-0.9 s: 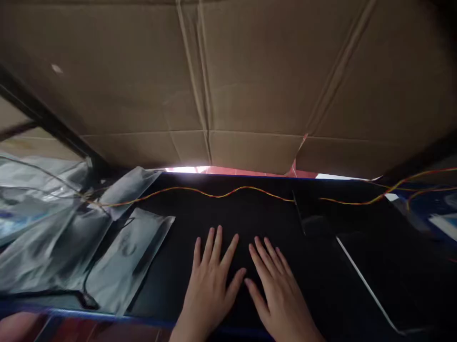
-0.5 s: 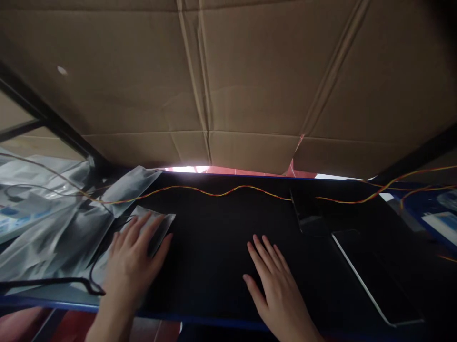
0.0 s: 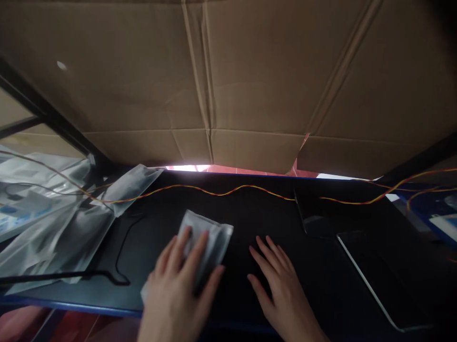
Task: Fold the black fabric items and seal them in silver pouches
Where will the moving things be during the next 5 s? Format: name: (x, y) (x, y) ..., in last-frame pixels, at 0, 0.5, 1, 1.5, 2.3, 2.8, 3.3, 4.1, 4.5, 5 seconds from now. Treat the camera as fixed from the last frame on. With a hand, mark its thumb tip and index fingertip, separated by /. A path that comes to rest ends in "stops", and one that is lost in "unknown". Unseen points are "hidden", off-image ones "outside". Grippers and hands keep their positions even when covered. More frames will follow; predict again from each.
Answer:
frosted silver zip pouch: (196, 255) (216, 276) (216, 267) (223, 258) (170, 253) (128, 249) stops
black fabric item: hidden hidden hidden hidden (258, 260) (245, 256) (242, 270) (245, 273) (241, 262) (239, 266)
left hand: (209, 262)/(204, 234) (234, 265)/(244, 240) (229, 259)/(238, 234) (219, 268)/(226, 242) unknown
right hand: (254, 271)/(248, 247) (254, 238)/(256, 252) unknown

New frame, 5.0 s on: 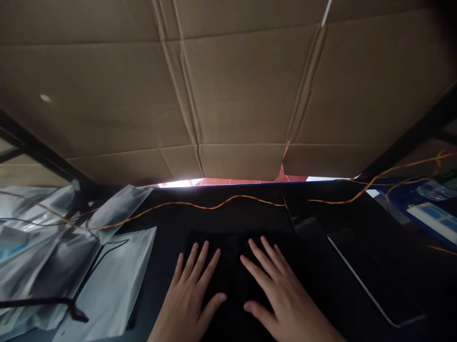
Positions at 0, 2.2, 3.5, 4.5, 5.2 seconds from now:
black fabric item: (234, 282) (235, 294) (256, 292) (244, 284) (232, 282)
left hand: (218, 289)/(218, 254) (189, 296)/(202, 280) (210, 290)/(219, 288) (201, 283)/(212, 264) (199, 290)/(213, 273)
right hand: (252, 296)/(241, 258) (280, 284)/(276, 289) (317, 276)/(321, 285) (283, 269)/(291, 272) (264, 288)/(243, 284)

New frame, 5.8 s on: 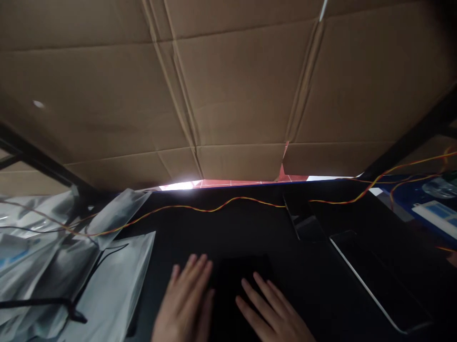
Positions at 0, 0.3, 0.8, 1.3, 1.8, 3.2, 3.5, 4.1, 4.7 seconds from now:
frosted silver zip pouch: (111, 287) (150, 281) (204, 273) (210, 271) (213, 275) (210, 280) (211, 281) (213, 286) (216, 288)
black fabric item: (237, 293) (238, 293) (239, 293) (262, 283) (250, 284) hidden hidden hidden hidden

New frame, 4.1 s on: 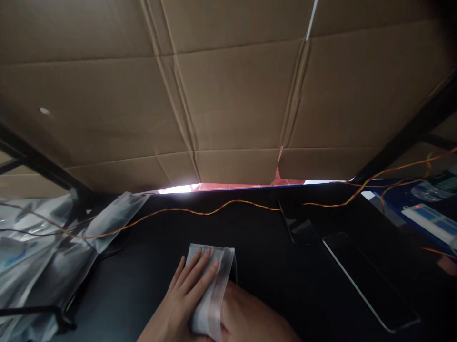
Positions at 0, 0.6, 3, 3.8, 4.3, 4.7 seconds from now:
frosted silver zip pouch: (208, 288) (212, 291) (215, 284) (150, 290) (107, 294) (107, 294)
right hand: (206, 317)/(196, 305) (240, 298)/(223, 271) (264, 277)/(252, 280) (258, 281)/(245, 273) (246, 290)/(240, 258) (245, 289)/(240, 258)

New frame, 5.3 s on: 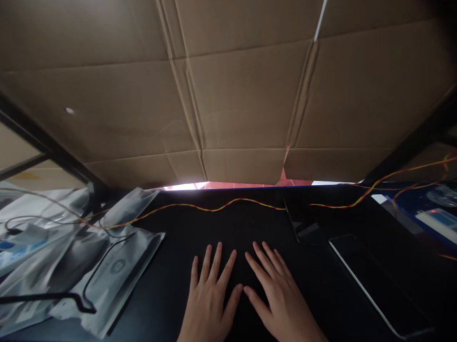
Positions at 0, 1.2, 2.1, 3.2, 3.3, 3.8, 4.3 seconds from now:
frosted silver zip pouch: (119, 278) (211, 284) (214, 285) (132, 277) (125, 277) (119, 279) (119, 279)
black fabric item: hidden hidden hidden (248, 281) (249, 280) (233, 279) (245, 287)
left hand: (230, 282)/(236, 254) (231, 283)/(238, 254) (213, 270)/(217, 242) (142, 266)/(149, 246) (138, 268)/(149, 248) (216, 297)/(206, 263) (208, 304)/(217, 273)
right hand: (249, 285)/(244, 255) (254, 257)/(249, 254) (252, 303)/(240, 279) (278, 281)/(268, 263) (281, 281)/(271, 257) (253, 274)/(247, 262) (283, 273)/(279, 257)

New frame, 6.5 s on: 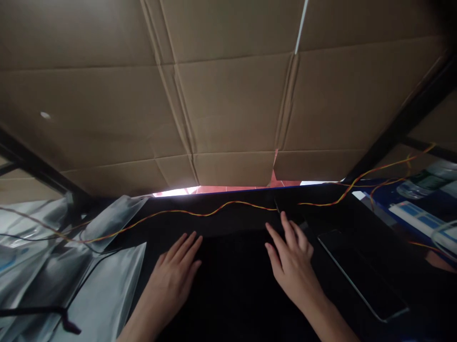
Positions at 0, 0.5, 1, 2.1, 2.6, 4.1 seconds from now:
black fabric item: (234, 280) (240, 291) (238, 297) (252, 290) (238, 288) (233, 290)
left hand: (195, 258)/(203, 235) (179, 316)/(195, 294) (173, 311)/(194, 285) (193, 303)/(203, 270) (193, 302)/(208, 275) (218, 286)/(220, 256)
right hand: (268, 245)/(262, 228) (298, 279)/(289, 262) (280, 290)/(283, 296) (308, 266)/(319, 279) (276, 263)/(273, 254) (239, 315)/(227, 285)

